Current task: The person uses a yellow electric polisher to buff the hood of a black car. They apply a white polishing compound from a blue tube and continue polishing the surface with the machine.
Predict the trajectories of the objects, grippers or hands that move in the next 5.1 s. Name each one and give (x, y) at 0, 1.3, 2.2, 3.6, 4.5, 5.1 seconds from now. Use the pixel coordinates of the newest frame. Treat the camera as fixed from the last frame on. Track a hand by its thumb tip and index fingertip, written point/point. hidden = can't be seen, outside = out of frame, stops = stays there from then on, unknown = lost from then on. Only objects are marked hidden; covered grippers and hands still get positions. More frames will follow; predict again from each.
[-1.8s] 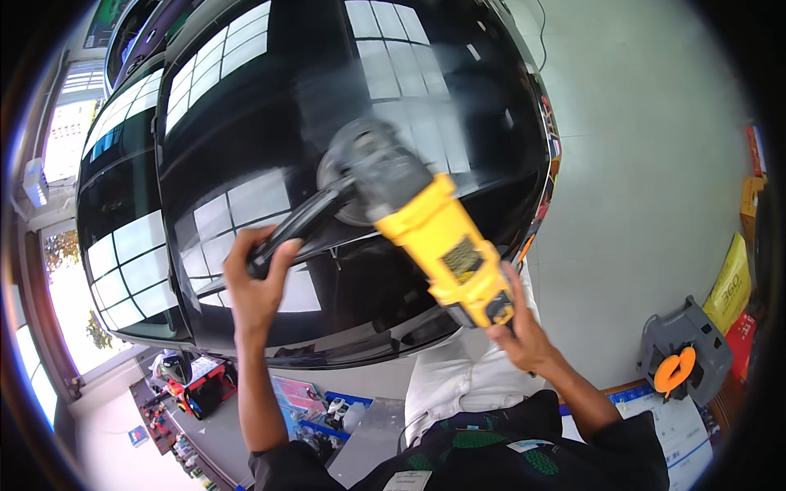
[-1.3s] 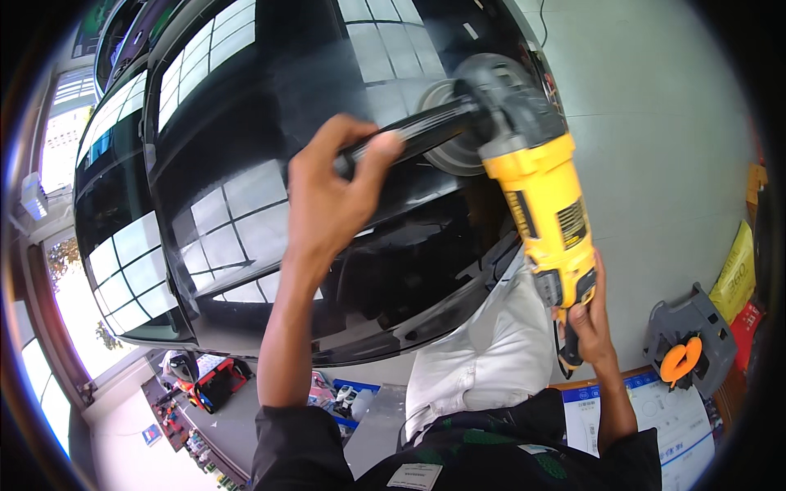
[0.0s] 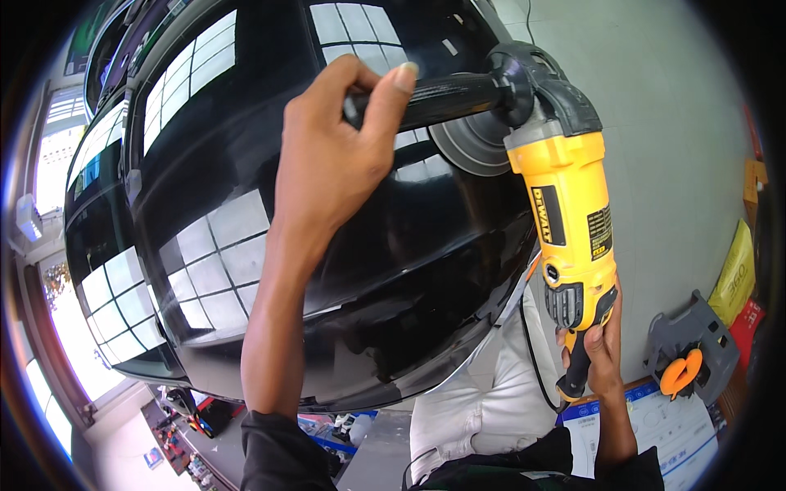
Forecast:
yellow electric polisher: (565, 190) (510, 105) (195, 198) (248, 85) (348, 92) (314, 217)
left hand: (402, 77)/(372, 109) (336, 9)/(314, 51) (108, 250)/(114, 243) (119, 137)/(129, 135) (172, 88)/(184, 103) (148, 258)/(160, 255)
right hand: (597, 328)/(606, 266) (589, 271)/(595, 213) (258, 292)/(286, 193) (313, 185)/(365, 104) (451, 243)/(488, 160) (423, 351)/(457, 246)

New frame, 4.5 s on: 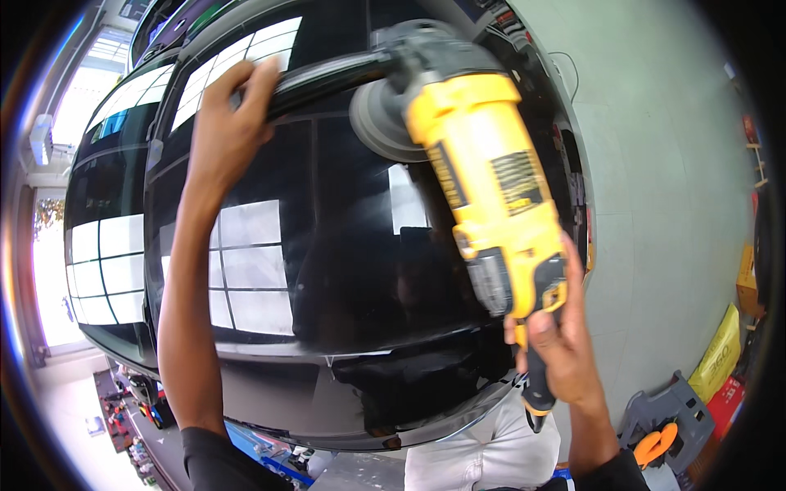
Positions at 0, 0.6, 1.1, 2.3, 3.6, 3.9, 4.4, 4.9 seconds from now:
yellow electric polisher: (481, 153) (402, 261) (583, 256) (498, 349) (406, 384) (293, 360) (498, 379) (288, 385)
left hand: (278, 64)/(275, 88) (182, 244)/(192, 244) (469, 138)/(430, 154) (298, 296)/(296, 310) (226, 356)/(235, 355) (156, 340)/(170, 339) (338, 335)/(324, 319) (170, 331)/(177, 326)
right hand: (536, 312)/(556, 243) (475, 403)/(512, 312) (576, 380)/(603, 327) (490, 449)/(553, 384) (440, 465)/(509, 406) (349, 455)/(398, 397) (498, 452)/(555, 405) (340, 463)/(400, 425)

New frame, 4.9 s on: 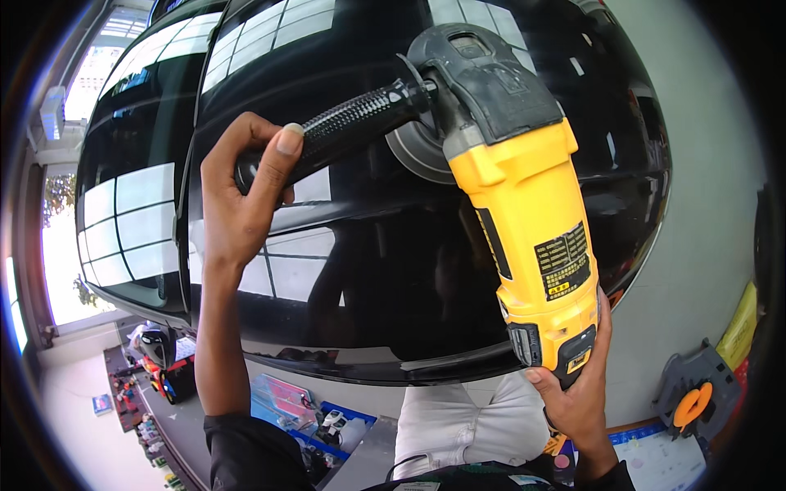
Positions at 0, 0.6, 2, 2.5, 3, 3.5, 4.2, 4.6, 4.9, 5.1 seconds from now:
yellow electric polisher: (521, 200) (228, 256) (240, 265) (214, 187) (209, 241) (206, 79) (206, 114) (223, 249) (359, 169) (490, 164)
left hand: (295, 131)/(286, 154) (147, 254)/(155, 264) (178, 274)/(181, 278) (173, 250)/(177, 254) (178, 326)/(180, 328) (157, 156)/(163, 166) (160, 201)/(164, 205) (165, 303)/(167, 304) (220, 153)/(223, 151) (322, 71)/(319, 75)
right hand: (522, 370)/(593, 288) (274, 374)/(316, 303) (310, 373)/(337, 293) (310, 248)/(317, 156) (297, 292)/(290, 189) (291, 86)/(308, 28) (306, 120)/(296, 48) (290, 332)/(305, 229) (410, 336)/(493, 259) (497, 337)/(572, 286)

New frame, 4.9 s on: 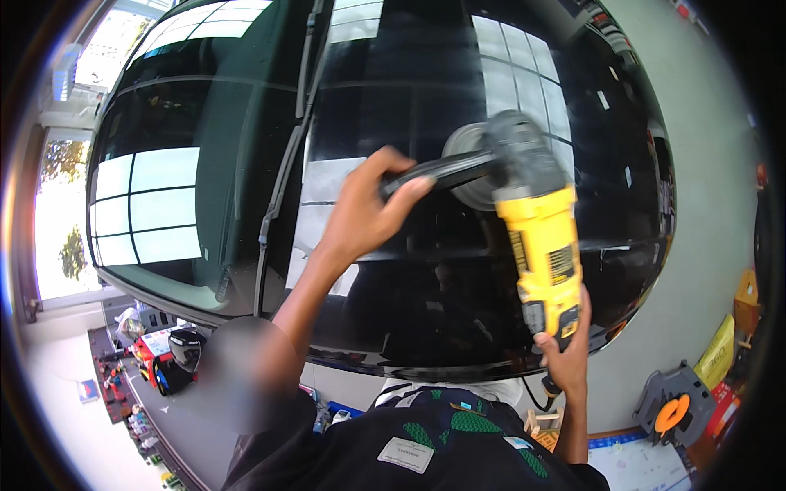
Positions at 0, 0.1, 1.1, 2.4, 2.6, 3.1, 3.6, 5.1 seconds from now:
yellow electric polisher: (539, 230) (602, 240) (494, 254) (323, 184) (424, 158) (622, 188) (351, 124) (324, 90)
left hand: (423, 185)/(404, 178) (539, 161)/(511, 147) (357, 212)/(340, 200) (198, 177)/(210, 186) (272, 107)/(279, 125) (568, 53)/(546, 67) (219, 102)/(230, 116) (208, 85)/(218, 98)
right hand: (536, 335)/(580, 287) (579, 333)/(613, 304) (490, 360)/(540, 310) (369, 294)/(410, 230) (442, 280)/(495, 228) (605, 277)/(621, 264) (385, 231)/(436, 178) (361, 165)/(405, 126)

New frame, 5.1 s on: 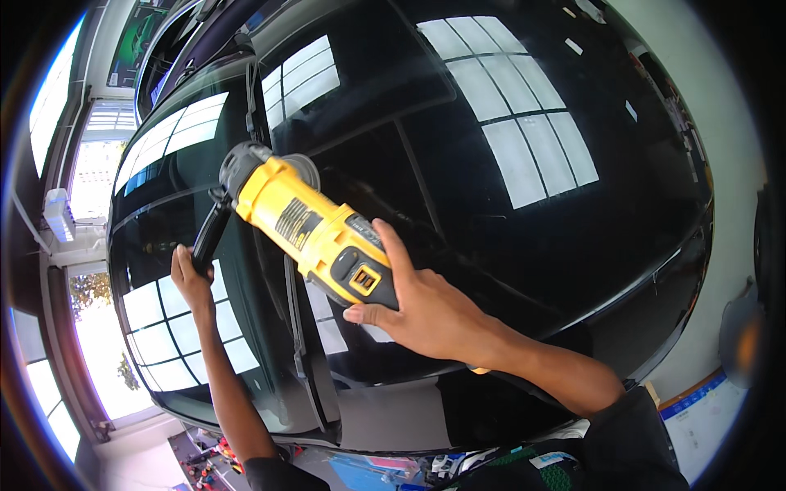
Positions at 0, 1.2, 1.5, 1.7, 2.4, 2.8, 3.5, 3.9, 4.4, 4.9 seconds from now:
yellow electric polisher: (289, 212) (452, 35) (398, 42) (342, 62) (314, 177) (363, 205) (355, 64) (405, 203) (392, 58) (368, 114)
left hand: (179, 242)/(195, 248) (299, 27)/(313, 44) (246, 61)/(262, 79) (218, 106)/(236, 119) (246, 294)/(259, 301) (288, 350)/(295, 346) (261, 155)/(267, 171) (314, 339)/(304, 337) (259, 125)/(265, 137) (231, 176)/(249, 182)
right hand: (357, 309)/(392, 227) (510, 158)/(566, 117) (455, 117)/(488, 69) (408, 92)/(423, 57) (456, 200)/(427, 110) (528, 246)/(481, 130) (471, 66)/(454, 23) (557, 259)/(526, 137) (495, 94)/(492, 48) (470, 202)/(481, 109)

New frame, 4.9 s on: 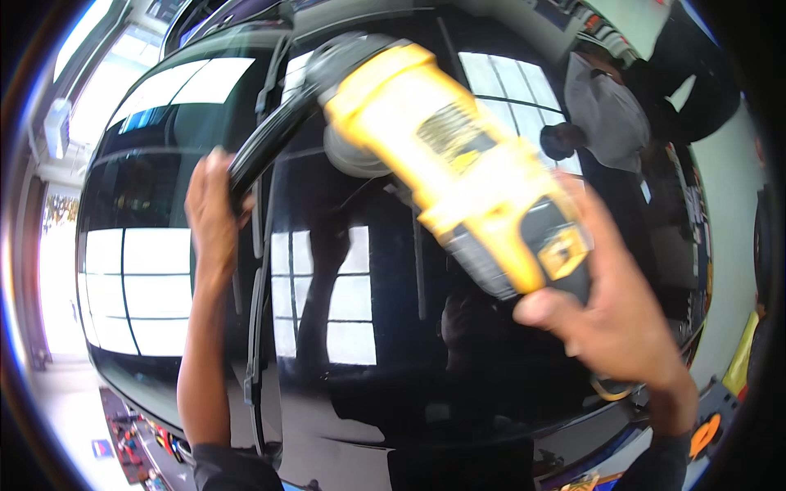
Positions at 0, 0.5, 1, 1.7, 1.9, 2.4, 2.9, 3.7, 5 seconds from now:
yellow electric polisher: (426, 133) (546, 79) (639, 154) (355, 241) (548, 196) (666, 266) (338, 313) (626, 381) (700, 380)
left hand: (218, 153)/(238, 166) (318, 21)/(325, 45) (436, 10)/(424, 42) (164, 229)/(188, 233) (283, 111)/(299, 126) (511, 80)/(485, 108) (166, 271)/(189, 273) (469, 239)/(444, 259) (687, 321)/(656, 323)
right hand: (529, 296)/(563, 177) (610, 222)/(625, 155) (655, 304)/(678, 240) (439, 438)/(501, 315) (571, 401)/(626, 293) (635, 401)/(675, 338) (396, 476)/(469, 379) (577, 471)/(637, 409) (660, 443)/(691, 391)

